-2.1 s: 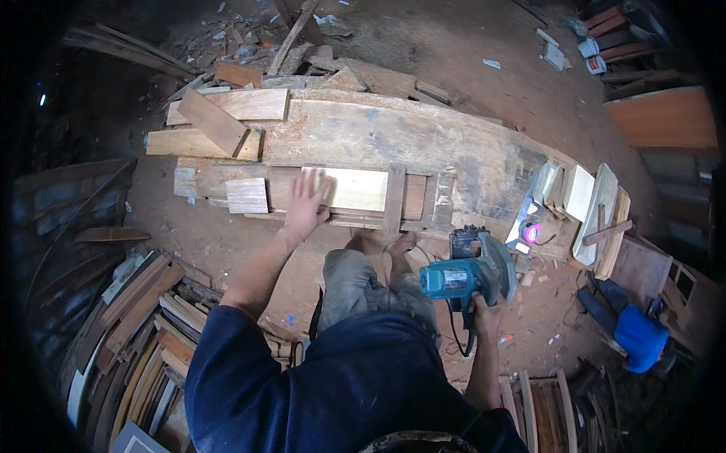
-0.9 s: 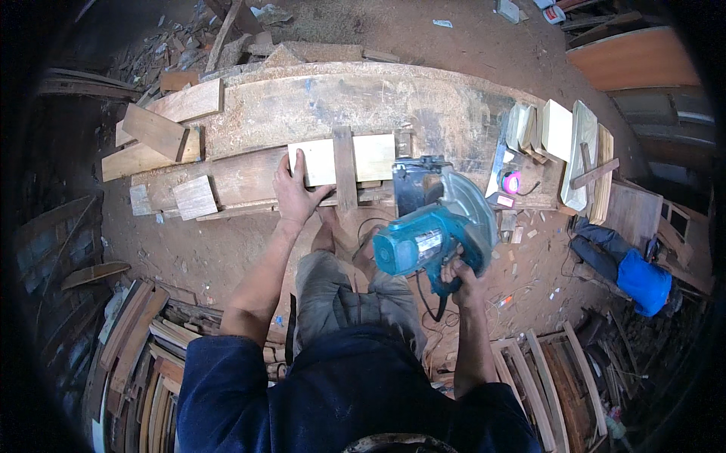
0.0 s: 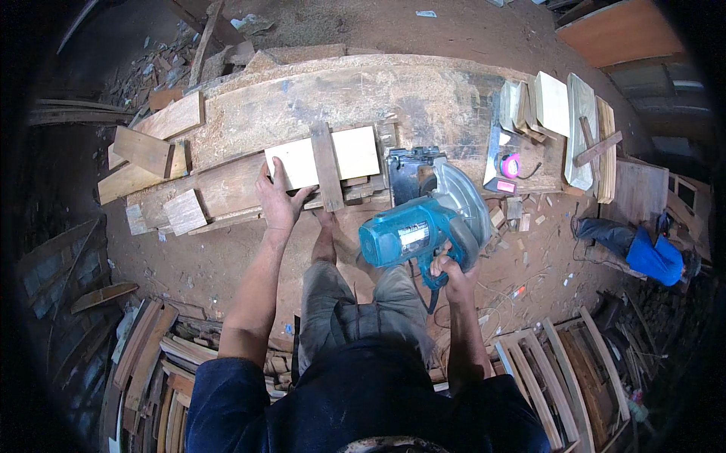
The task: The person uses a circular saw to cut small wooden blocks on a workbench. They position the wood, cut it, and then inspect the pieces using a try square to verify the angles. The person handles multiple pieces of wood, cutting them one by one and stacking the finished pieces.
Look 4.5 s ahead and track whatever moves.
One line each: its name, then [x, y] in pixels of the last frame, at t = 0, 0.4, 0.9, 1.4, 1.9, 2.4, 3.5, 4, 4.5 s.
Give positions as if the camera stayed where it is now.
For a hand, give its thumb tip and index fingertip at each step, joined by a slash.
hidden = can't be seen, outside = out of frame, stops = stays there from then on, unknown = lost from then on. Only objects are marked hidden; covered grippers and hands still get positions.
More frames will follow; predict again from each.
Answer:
teal circular saw: [429, 221] [422, 216] [396, 224] [390, 221] [390, 213] [385, 196] [389, 223] [390, 218] [391, 199]
left hand: [308, 190]/[274, 156] [307, 189]/[272, 158] [319, 189]/[309, 144] [321, 183]/[306, 135] [319, 183]/[306, 135] [321, 184]/[306, 135] [320, 188]/[298, 141] [322, 185]/[304, 131] [322, 187]/[304, 132]
right hand: [443, 258]/[445, 248] [435, 254]/[438, 243] [424, 257]/[424, 247] [417, 253]/[416, 244] [415, 246]/[414, 238] [414, 229]/[413, 220] [418, 259]/[417, 252] [413, 253]/[413, 242] [412, 239]/[410, 229]

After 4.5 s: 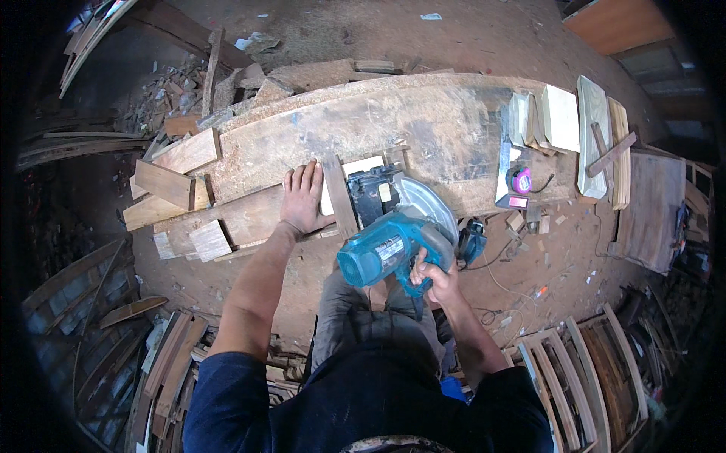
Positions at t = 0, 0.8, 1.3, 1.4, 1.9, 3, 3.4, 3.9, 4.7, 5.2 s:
teal circular saw: [398, 236] [394, 218] [388, 200] [387, 197] [385, 188] [457, 128] stops
pale wooden board: [335, 188] [327, 194] [327, 194] [326, 193] [326, 193] [341, 194] [345, 189] [266, 219] [290, 221] [303, 248]
pale wooden board: [561, 118] [561, 118] [561, 118] [561, 118] [561, 118] [561, 118] [561, 118] [561, 118] [447, 144] [374, 205]
left hand: [338, 216]/[317, 165] [339, 217]/[316, 168] [338, 214]/[318, 169] [338, 214]/[317, 169] [338, 215]/[317, 169] [316, 224]/[303, 192] [322, 224]/[303, 186] [296, 232]/[286, 187] [300, 176]/[315, 154] [328, 199]/[339, 168]
right hand: [421, 267]/[421, 256] [414, 249]/[413, 237] [412, 229]/[410, 218] [412, 227]/[410, 216] [414, 215]/[408, 201] [446, 144]/[454, 130] [394, 175]/[399, 168] [434, 135]/[434, 131] [460, 169]/[454, 135] [380, 228]/[374, 191]

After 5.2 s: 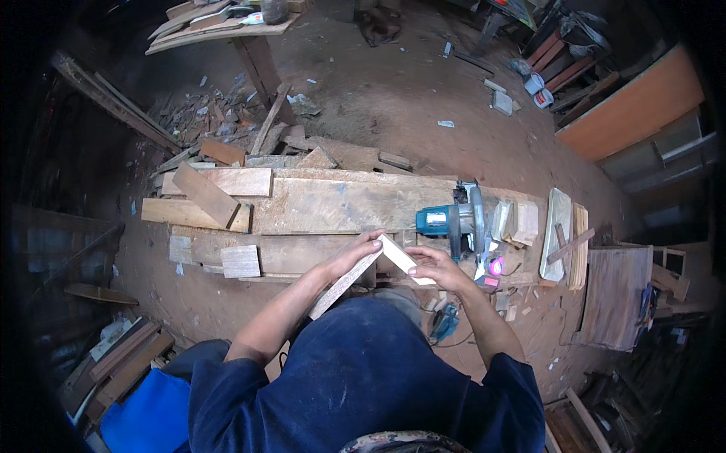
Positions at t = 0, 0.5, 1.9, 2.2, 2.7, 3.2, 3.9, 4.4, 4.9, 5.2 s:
pale wooden board: [346, 280] [350, 284] [352, 287] [352, 287] [356, 282] [332, 270] [301, 256] [323, 272] [317, 262] [375, 257]
pale wooden board: [404, 259] [406, 261] [409, 268] [409, 269] [418, 268] [453, 237] [525, 214] stops
left hand: [380, 248]/[381, 232] [383, 249]/[387, 234] [389, 261]/[390, 240] [391, 255]/[391, 244] [396, 242]/[395, 245] [342, 236]/[357, 223] [257, 232]/[275, 226] [276, 244]/[294, 246] [283, 256]/[281, 256] [335, 252]/[335, 249]
right hand: [409, 273]/[405, 251] [409, 275]/[407, 253] [412, 288]/[410, 260] [412, 285]/[410, 262] [417, 276]/[412, 262] [457, 251]/[458, 230] [508, 218]/[521, 213] [355, 273]/[358, 265] [374, 264]/[377, 251] [407, 254]/[412, 249]

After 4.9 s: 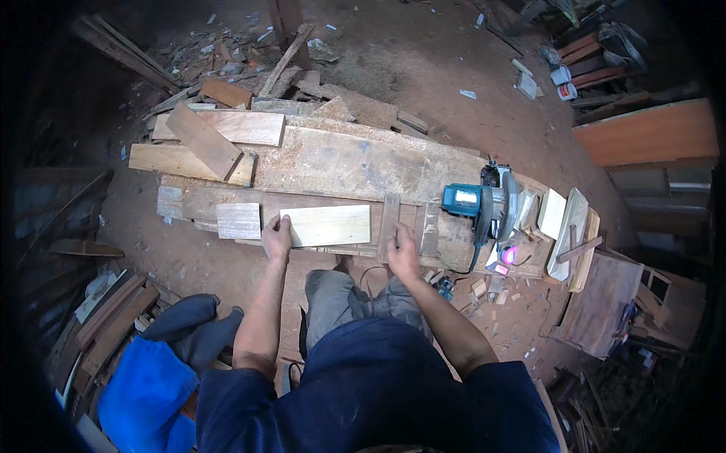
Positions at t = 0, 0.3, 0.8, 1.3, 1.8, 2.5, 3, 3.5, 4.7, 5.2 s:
pale wooden board: [326, 225] [390, 226] [410, 228] [408, 227] [406, 239] [415, 235] [413, 236] [412, 236] stops
left hand: [287, 216]/[284, 215] [348, 217]/[347, 213] [368, 217]/[367, 213] [366, 216]/[365, 215] [362, 227]/[362, 225] [376, 224]/[375, 221] [373, 224]/[372, 221] [372, 223]/[371, 220] [377, 213]/[371, 212] [376, 212]/[372, 210]
right hand: [392, 237]/[396, 222] [425, 229]/[430, 223] [445, 229]/[451, 221] [437, 243]/[434, 242] [435, 250]/[434, 247] [453, 237]/[446, 234] [450, 237]/[445, 233] [450, 237]/[444, 233] [407, 248]/[412, 212] [406, 249]/[409, 211]

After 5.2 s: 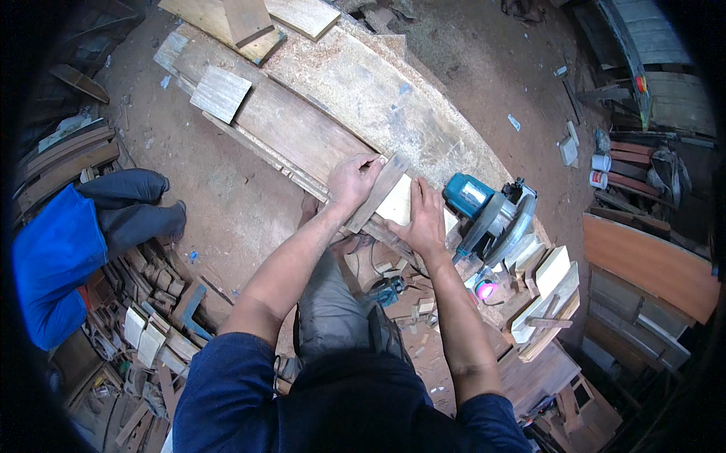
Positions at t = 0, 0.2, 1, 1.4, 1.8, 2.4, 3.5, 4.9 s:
teal circular saw: [490, 215] [490, 215] [490, 215] [490, 215] [490, 215] [490, 215] [490, 215] [436, 309]
left hand: [381, 161]/[376, 158] [382, 162]/[376, 161] [377, 160]/[368, 159] [379, 162]/[374, 161] [382, 161]/[372, 160] [396, 176]/[369, 160] [372, 161]/[362, 163] [377, 158]/[368, 162]
right hand: [390, 222]/[417, 181] [390, 223]/[417, 181] [393, 232]/[425, 194] [396, 231]/[426, 187] [398, 230]/[427, 186] [394, 230]/[422, 186] [432, 225]/[463, 207] [429, 346]/[436, 338]

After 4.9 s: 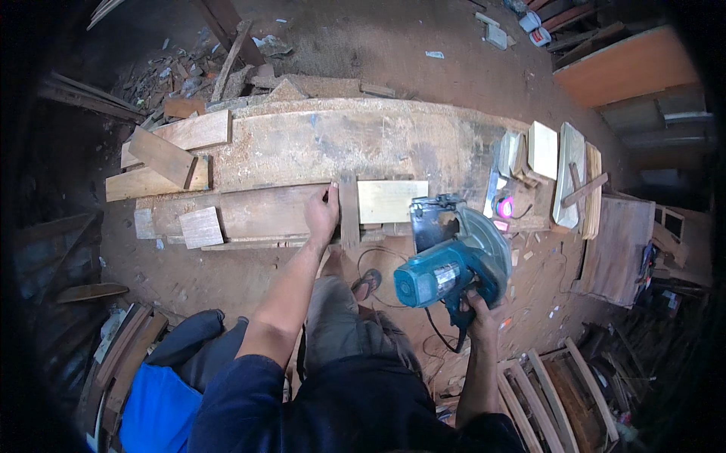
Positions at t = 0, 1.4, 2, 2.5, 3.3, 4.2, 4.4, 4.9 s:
teal circular saw: [454, 260] [406, 258] [405, 259] [402, 260] [399, 250] [402, 241] [398, 236] [399, 225]
pale wooden board: [383, 202] [389, 197] [388, 195] [390, 194] [388, 192] [387, 188] [409, 186] [420, 185]
right hand: [471, 293]/[475, 282] [433, 287]/[431, 274] [430, 288]/[429, 277] [425, 289]/[425, 278] [422, 280]/[424, 268] [420, 272]/[424, 264] [422, 270]/[425, 260] [424, 256]/[424, 246]

